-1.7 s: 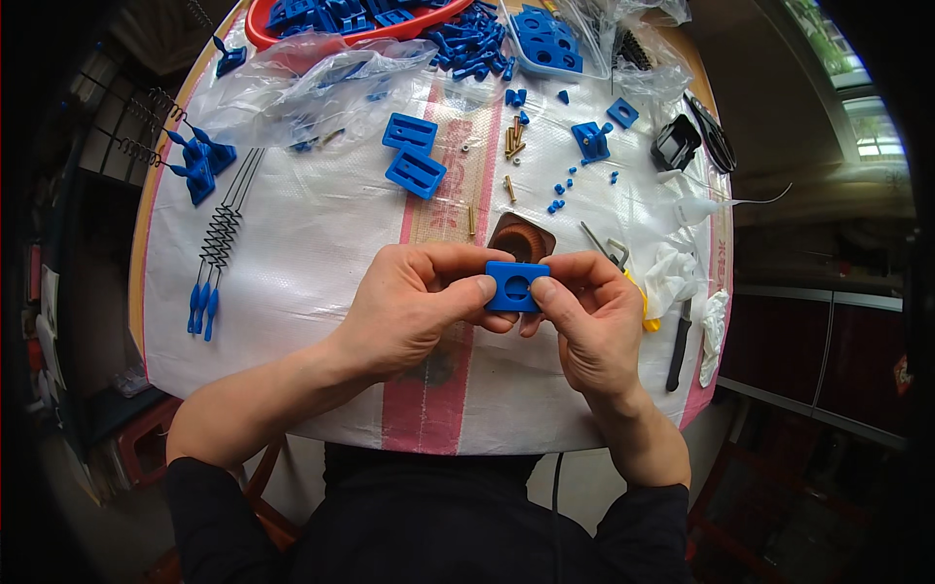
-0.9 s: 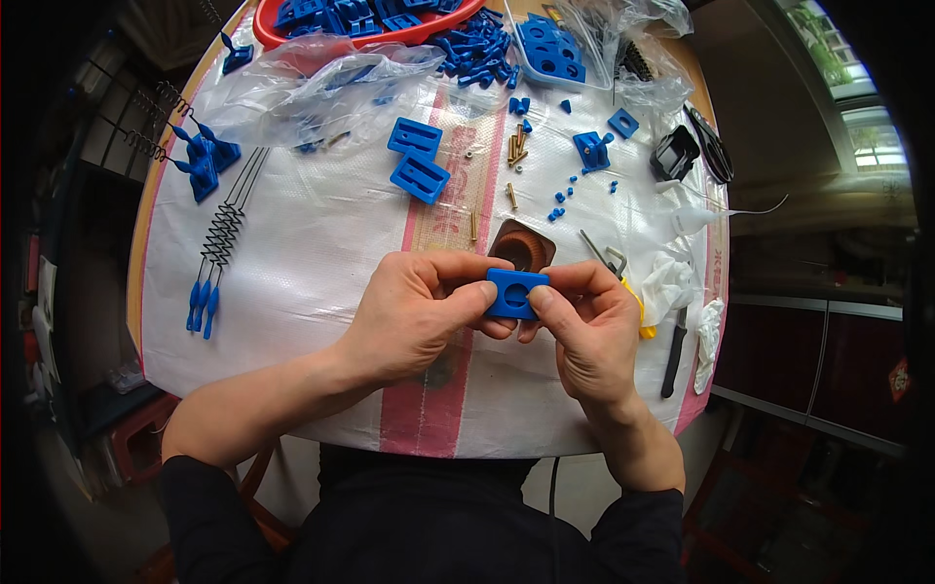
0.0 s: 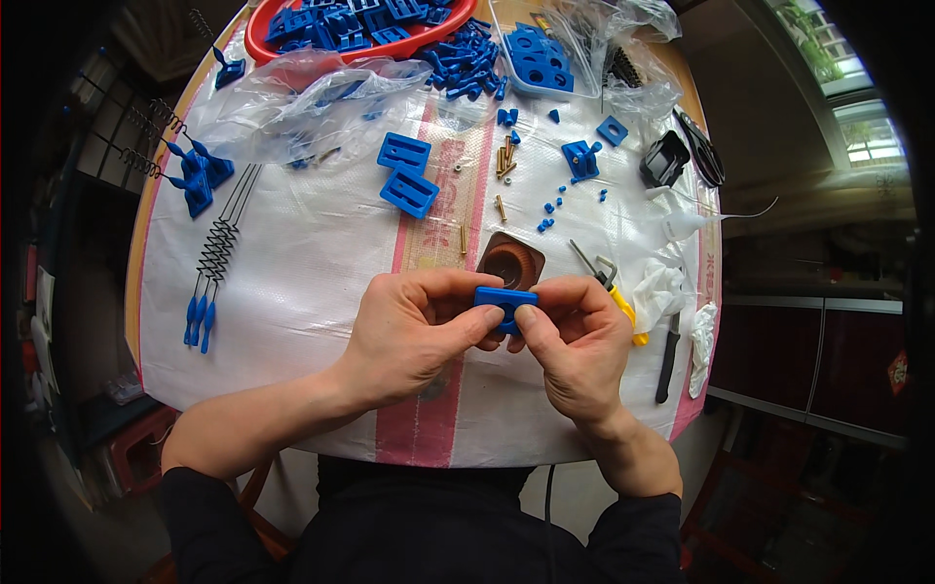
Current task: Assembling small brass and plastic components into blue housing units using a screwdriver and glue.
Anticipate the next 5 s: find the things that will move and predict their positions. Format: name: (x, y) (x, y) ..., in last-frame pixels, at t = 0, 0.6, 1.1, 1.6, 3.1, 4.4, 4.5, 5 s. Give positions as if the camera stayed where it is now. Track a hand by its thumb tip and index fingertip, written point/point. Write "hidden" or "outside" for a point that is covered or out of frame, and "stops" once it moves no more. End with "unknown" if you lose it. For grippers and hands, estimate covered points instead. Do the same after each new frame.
left hand: (493, 313)/(504, 286) (490, 307)/(501, 286) (480, 291)/(493, 283) (481, 294)/(492, 287) (474, 294)/(497, 283) (481, 304)/(499, 290) (485, 308)/(502, 290) (492, 334)/(509, 285)
right hand: (519, 310)/(528, 294) (513, 313)/(524, 291) (498, 342)/(518, 263) (500, 341)/(513, 278) (518, 319)/(527, 317) (520, 311)/(530, 315) (518, 314)/(529, 316) (508, 332)/(523, 325)

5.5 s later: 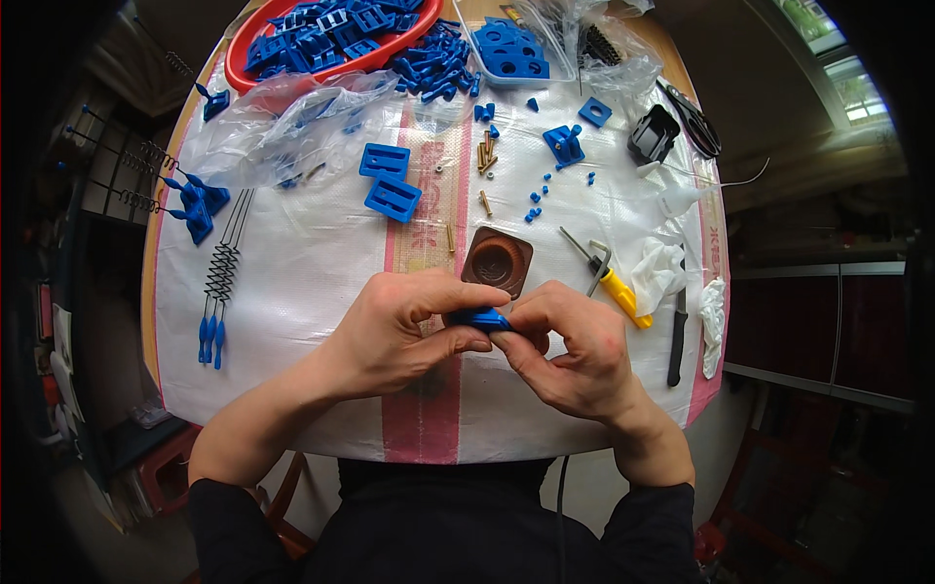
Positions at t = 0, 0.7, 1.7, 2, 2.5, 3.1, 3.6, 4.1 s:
left hand: (473, 338)/(500, 295) (482, 323)/(489, 287) (476, 308)/(484, 291) (470, 319)/(479, 288) (478, 328)/(485, 297) (476, 340)/(495, 307) (476, 332)/(472, 283) (481, 325)/(476, 285)
right hand: (500, 338)/(511, 322) (491, 332)/(503, 304) (463, 359)/(496, 258) (480, 337)/(500, 288) (489, 334)/(505, 315) (492, 339)/(504, 313) (500, 329)/(509, 310) (504, 325)/(503, 303)

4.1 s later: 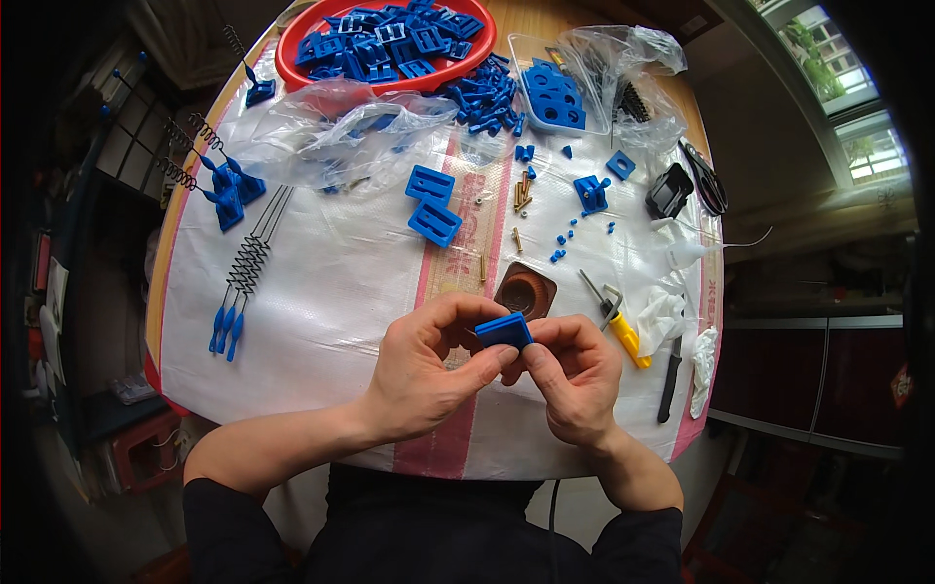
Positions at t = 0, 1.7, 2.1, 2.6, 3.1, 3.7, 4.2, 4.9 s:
blue plastic housing with round hole: (504, 333) (468, 322) (461, 311) (457, 304) (469, 310) (476, 313) stops
white glue bottle with long thin nozzle: (685, 253) (685, 253) (685, 253) (714, 268) (680, 366) (661, 395) (657, 395) (655, 391)
left hand: (506, 351)/(506, 315) (469, 315)/(474, 301) (461, 295)/(471, 288) (453, 282)/(466, 281) (468, 304)/(479, 284) (472, 325)/(483, 303) stops
right hand: (525, 353)/(526, 333) (697, 280)/(725, 267) (670, 259)/(688, 259) (703, 266)/(714, 273) (666, 375)/(684, 359) (656, 403)/(672, 388) (653, 407)/(669, 387) (651, 402)/(666, 384)

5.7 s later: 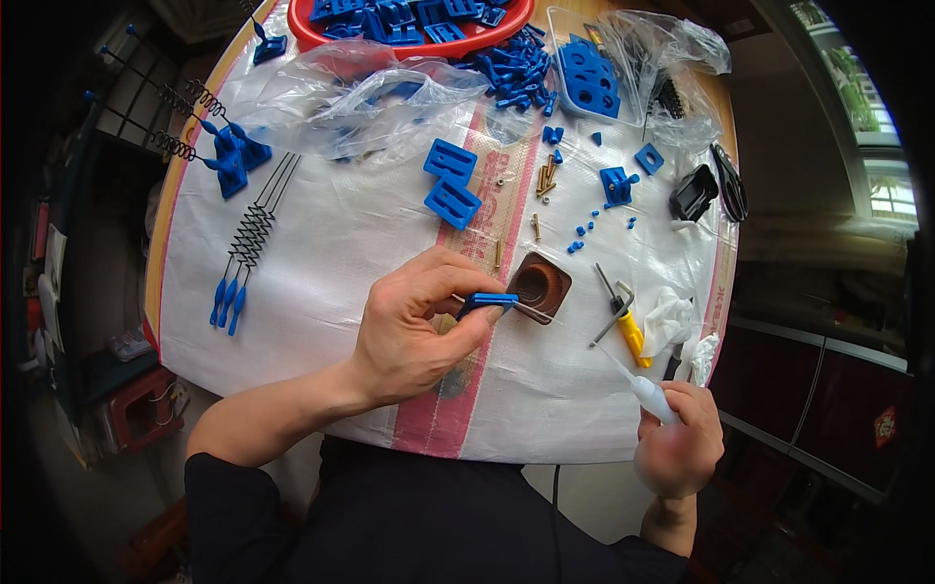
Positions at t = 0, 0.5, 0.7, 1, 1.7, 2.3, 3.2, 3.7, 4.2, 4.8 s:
blue plastic housing with round hole: (489, 302) (490, 301) (490, 302) (489, 301) (488, 299) (480, 300) (479, 291) (481, 294) (479, 282) (477, 285)
white glue bottle with long thin nozzle: (654, 400) (655, 399) (656, 399) (655, 398) (661, 403) (710, 393) (698, 393) (693, 392) (688, 391) (673, 398)
left hand: (482, 312)/(500, 292) (483, 312)/(501, 291) (482, 311)/(500, 293) (483, 311)/(500, 293) (482, 310)/(498, 289) (479, 297)/(491, 275) (469, 286)/(483, 254) (467, 287)/(477, 254) (469, 275)/(486, 251) (472, 281)/(488, 249)
right hand: (649, 405)/(666, 392) (651, 403)/(667, 391) (651, 403)/(667, 391) (650, 401)/(666, 391) (652, 406)/(674, 396) (698, 397)/(711, 378) (689, 399)/(696, 381) (686, 396)/(695, 378) (681, 395)/(688, 379) (657, 406)/(672, 387)

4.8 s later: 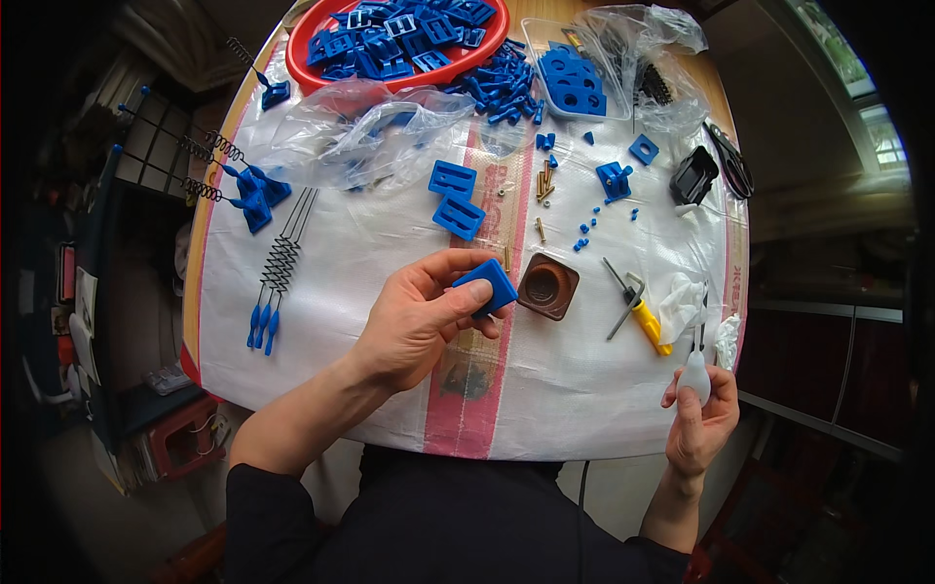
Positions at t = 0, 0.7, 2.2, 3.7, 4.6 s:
white glue bottle with long thin nozzle: (694, 381) (647, 404) (642, 398) (643, 397) (676, 395)
left hand: (480, 285)/(494, 255) (489, 302)/(496, 275) (491, 304)/(500, 279) (493, 306)/(502, 279) (486, 294)/(495, 269)
right hand: (680, 391)/(693, 371) (636, 407)/(658, 396) (634, 403)/(652, 393) (636, 403)/(653, 393) (655, 405)/(678, 392)

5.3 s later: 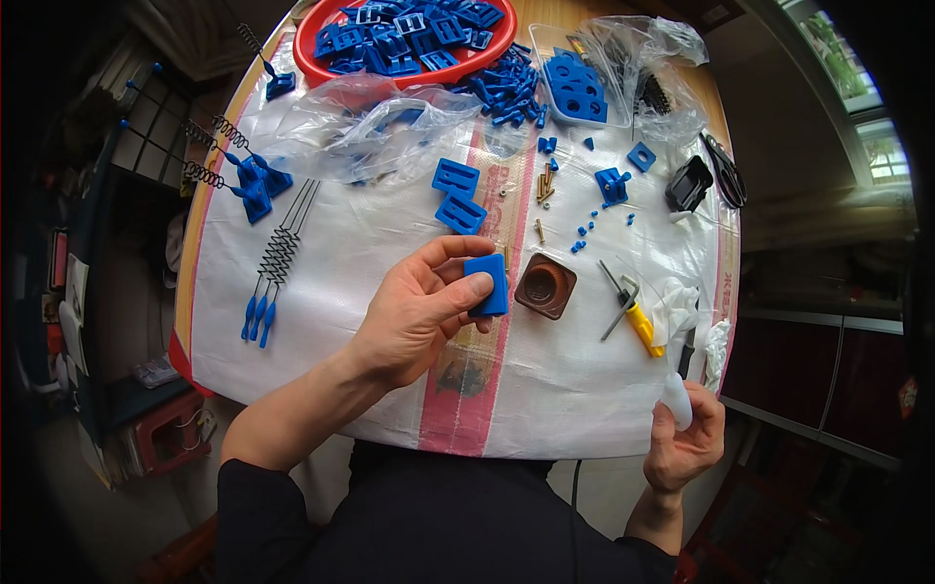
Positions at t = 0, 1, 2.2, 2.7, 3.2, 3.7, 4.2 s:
white glue bottle with long thin nozzle: (676, 400) (657, 409) (639, 411) stops
left hand: (483, 280)/(488, 246) (484, 285)/(492, 253) (495, 303)/(496, 266) stops
right hand: (657, 409)/(679, 395) (641, 410)/(664, 402) (629, 417)/(652, 407) stops

